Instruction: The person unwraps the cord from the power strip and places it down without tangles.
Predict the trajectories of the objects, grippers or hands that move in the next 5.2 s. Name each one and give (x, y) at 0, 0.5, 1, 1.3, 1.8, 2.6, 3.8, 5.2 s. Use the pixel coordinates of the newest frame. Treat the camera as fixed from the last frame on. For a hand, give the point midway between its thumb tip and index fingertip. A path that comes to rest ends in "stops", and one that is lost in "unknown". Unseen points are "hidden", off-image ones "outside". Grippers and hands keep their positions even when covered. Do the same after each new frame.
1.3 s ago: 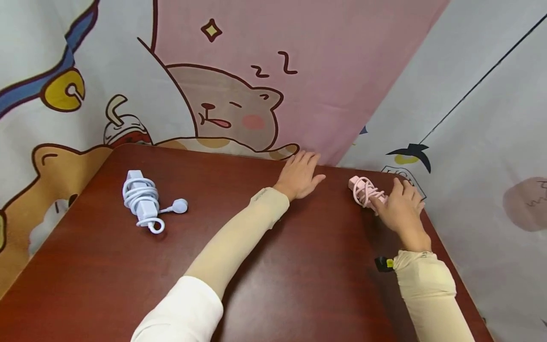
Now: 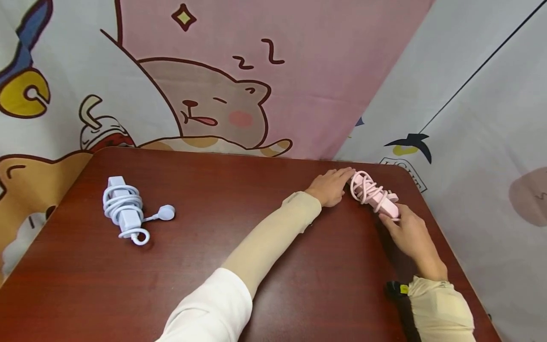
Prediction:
pink power strip with cord: (374, 195) (371, 193) (351, 188) (344, 187) (336, 187) (312, 189) (299, 180) (286, 163)
left hand: (356, 180) (352, 180) (333, 176) (325, 174) (317, 172) (295, 179) (286, 172) (273, 160)
right hand: (394, 211) (391, 208) (371, 201) (364, 198) (357, 196) (335, 196) (326, 182) (327, 156)

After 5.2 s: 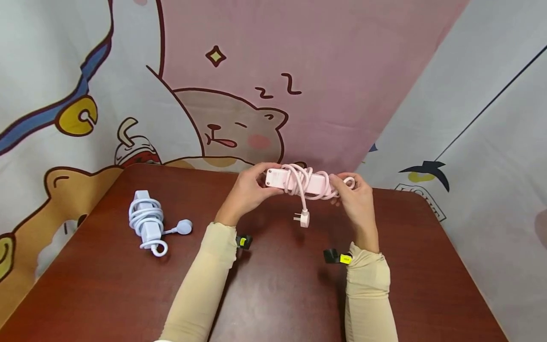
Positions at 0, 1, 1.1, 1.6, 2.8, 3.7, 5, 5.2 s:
pink power strip with cord: (300, 182) (298, 181) (297, 181) (298, 181) (302, 195) (304, 206) (279, 175) (277, 173)
left hand: (288, 179) (284, 179) (285, 180) (287, 183) (290, 190) (288, 194) (260, 172) (259, 170)
right hand: (340, 177) (315, 180) (307, 182) (304, 184) (325, 180) (335, 188) (333, 195) (333, 195)

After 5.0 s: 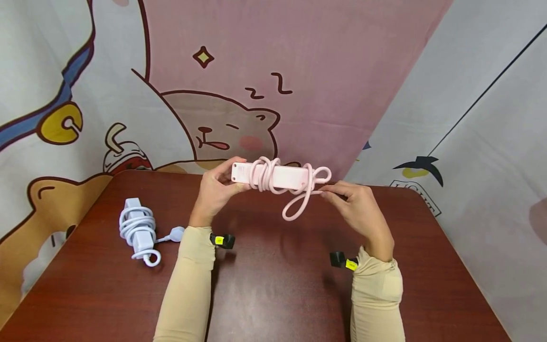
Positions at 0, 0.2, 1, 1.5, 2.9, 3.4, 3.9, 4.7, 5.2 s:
pink power strip with cord: (273, 176) (270, 174) (269, 170) (270, 171) (271, 178) (268, 174) (263, 168) stops
left hand: (253, 174) (252, 172) (249, 169) (251, 170) (252, 176) (249, 173) stops
right hand: (328, 194) (327, 195) (333, 193) (338, 189) (345, 179) (338, 185) (331, 197) (340, 199) (333, 207)

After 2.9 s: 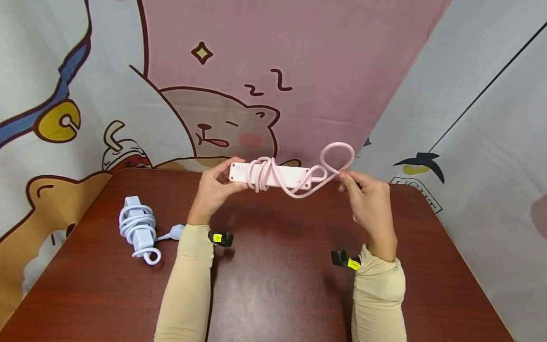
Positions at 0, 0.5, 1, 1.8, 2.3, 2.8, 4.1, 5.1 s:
pink power strip with cord: (271, 176) (267, 172) (263, 166) (264, 165) (265, 167) (265, 167) (265, 167) (271, 176)
right hand: (346, 176) (339, 183) (331, 195) (340, 196) (333, 205) (334, 202) (283, 187) (316, 172)

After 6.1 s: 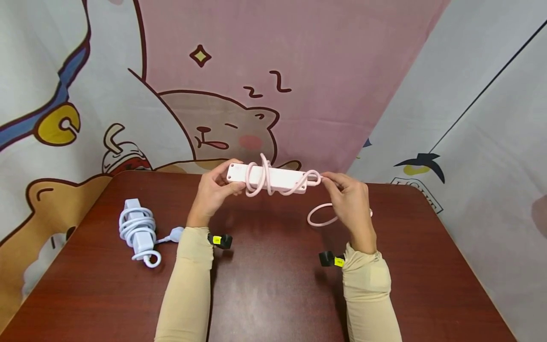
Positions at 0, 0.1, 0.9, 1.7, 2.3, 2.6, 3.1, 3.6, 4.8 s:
pink power strip with cord: (268, 178) (266, 176) (262, 167) (262, 167) (264, 169) (266, 171) (270, 178) (270, 180) (264, 172)
right hand: (328, 177) (327, 178) (322, 185) (313, 192) (312, 189) (318, 183) (330, 171) (337, 171) (327, 201)

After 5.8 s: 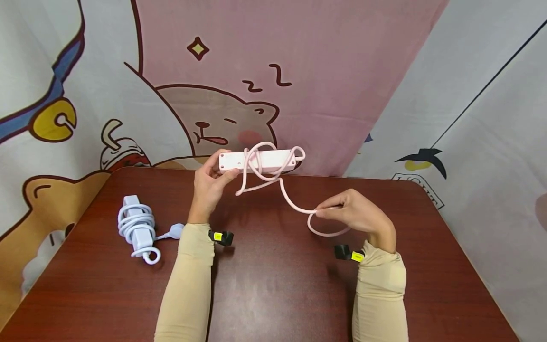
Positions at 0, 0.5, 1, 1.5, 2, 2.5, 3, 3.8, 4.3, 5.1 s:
pink power strip with cord: (259, 161) (260, 161) (262, 168) (266, 173) stops
left hand: (239, 161) (241, 161) (244, 165) (249, 169) (248, 168) stops
right hand: (323, 214) (331, 206) (342, 182) (356, 166) (354, 168) (345, 174) (328, 168) (309, 171) (308, 171) (321, 163)

